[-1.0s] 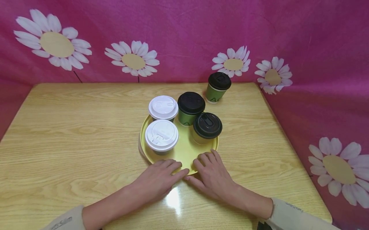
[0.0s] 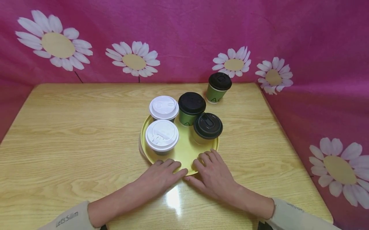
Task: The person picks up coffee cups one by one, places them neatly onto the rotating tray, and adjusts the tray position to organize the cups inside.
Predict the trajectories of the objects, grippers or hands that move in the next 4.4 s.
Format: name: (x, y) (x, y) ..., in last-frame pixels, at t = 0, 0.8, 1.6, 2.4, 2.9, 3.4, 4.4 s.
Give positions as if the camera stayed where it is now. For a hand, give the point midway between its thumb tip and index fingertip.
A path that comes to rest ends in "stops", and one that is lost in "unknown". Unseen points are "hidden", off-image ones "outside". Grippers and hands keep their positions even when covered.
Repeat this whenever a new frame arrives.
right hand: (194, 171) (210, 138) (230, 105) (230, 95) (227, 94) (224, 92) (222, 88)

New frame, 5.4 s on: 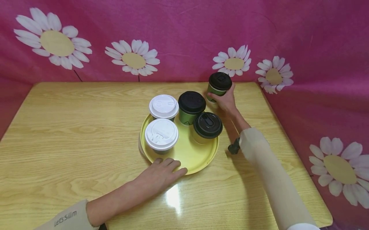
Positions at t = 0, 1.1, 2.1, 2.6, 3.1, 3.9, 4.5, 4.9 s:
green coffee cup with black lid: (219, 86) (224, 88) (230, 87) (236, 87) (242, 91) (253, 96) (252, 102) (252, 107)
right hand: (219, 88) (224, 89) (229, 88) (235, 89) (239, 92) (249, 98) (247, 104) (243, 110)

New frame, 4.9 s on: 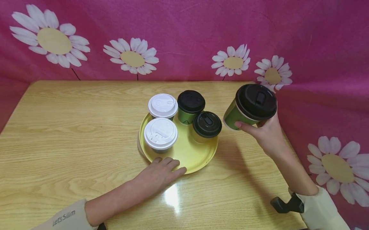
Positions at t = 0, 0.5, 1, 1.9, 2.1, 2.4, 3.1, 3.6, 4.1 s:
green coffee cup with black lid: (251, 107) (243, 118) (232, 129) (218, 143) (215, 145) (211, 148) (204, 151) (202, 149) (200, 149)
right hand: (243, 110) (232, 123) (227, 131) (216, 145) (214, 146) (210, 149) (203, 151) (202, 149) (200, 148)

